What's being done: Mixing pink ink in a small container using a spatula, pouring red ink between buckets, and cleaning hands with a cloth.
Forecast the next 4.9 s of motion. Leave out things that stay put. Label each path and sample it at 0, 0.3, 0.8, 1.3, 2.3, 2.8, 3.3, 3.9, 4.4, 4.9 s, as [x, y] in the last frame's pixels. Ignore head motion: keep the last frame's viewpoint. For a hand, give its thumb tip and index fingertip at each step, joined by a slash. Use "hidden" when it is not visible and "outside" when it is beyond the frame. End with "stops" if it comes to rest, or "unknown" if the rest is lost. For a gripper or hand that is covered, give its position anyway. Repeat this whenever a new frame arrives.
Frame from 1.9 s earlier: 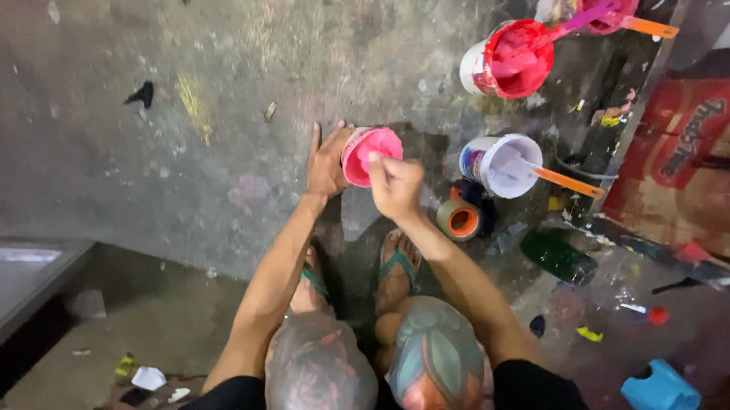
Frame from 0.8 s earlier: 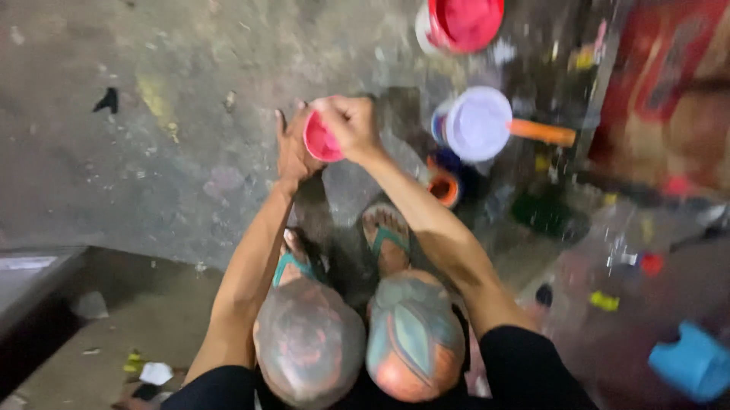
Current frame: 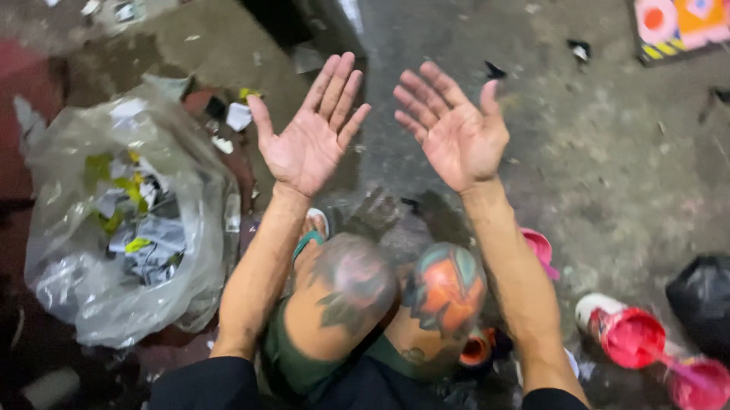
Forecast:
small black cloth scrap: [214, 108] [214, 108] [214, 108] [220, 108] [256, 47] [263, 28] [226, 70] [202, 62] [210, 110] [212, 84]
left hand: [250, 92]/[336, 58] [239, 135]/[278, 95] [311, 221]/[311, 212] [254, 217]/[257, 208] [168, 99]/[216, 39] [181, 72]/[248, 20] [131, 52]/outside [103, 61]/outside [72, 71]/outside [72, 77]/outside
right hand: [494, 84]/[424, 67] [342, 99]/[323, 117] [288, 142]/[295, 141] [232, 108]/[228, 107] [278, 75]/[268, 56] [292, 49]/[280, 28] [255, 91]/[239, 72] [243, 75]/[223, 53] [229, 102]/[223, 107] [224, 86]/[223, 78]

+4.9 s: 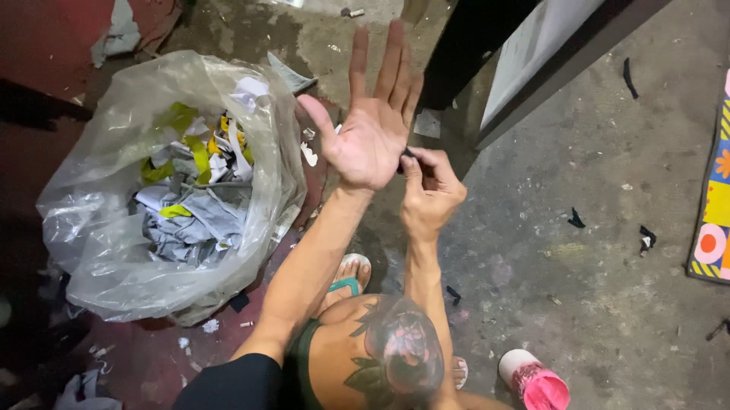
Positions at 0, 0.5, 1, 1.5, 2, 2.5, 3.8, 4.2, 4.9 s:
small black cloth scrap: [407, 156] [427, 161] [414, 171] [391, 140] [426, 184] [418, 182] hidden hidden hidden
left hand: [297, 93]/[359, 25] [389, 158]/[404, 61] [423, 168]/[428, 162] [396, 144]/[402, 132] [412, 188]/[435, 182] [418, 185]/[435, 181] [386, 207]/[383, 198] [441, 271]/[446, 255] [480, 102]/[456, 105]
right hand: [406, 155]/[408, 148] [435, 160]/[438, 154] [424, 163]/[426, 163] [511, 176]/[442, 130] [535, 198]/[474, 134] [539, 215]/[480, 138] [412, 191]/[420, 178] [687, 329]/[698, 305] outside/[659, 408]

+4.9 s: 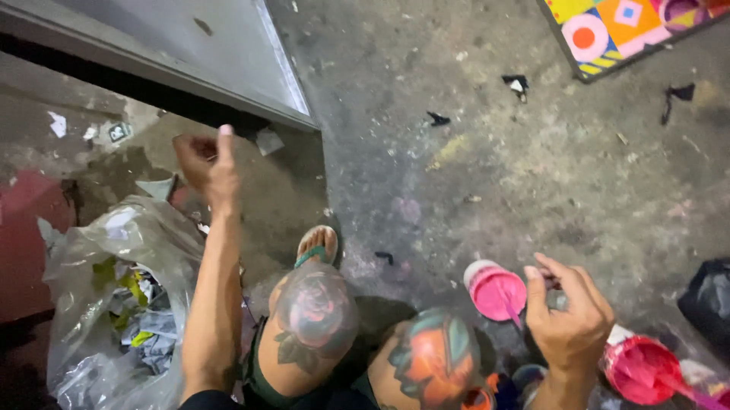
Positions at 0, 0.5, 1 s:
left hand: [228, 127]/[213, 142] [422, 264]/[443, 234] [461, 292]/[499, 268]
right hand: [536, 268]/[535, 259] [550, 311]/[554, 308] [505, 327]/[539, 327]

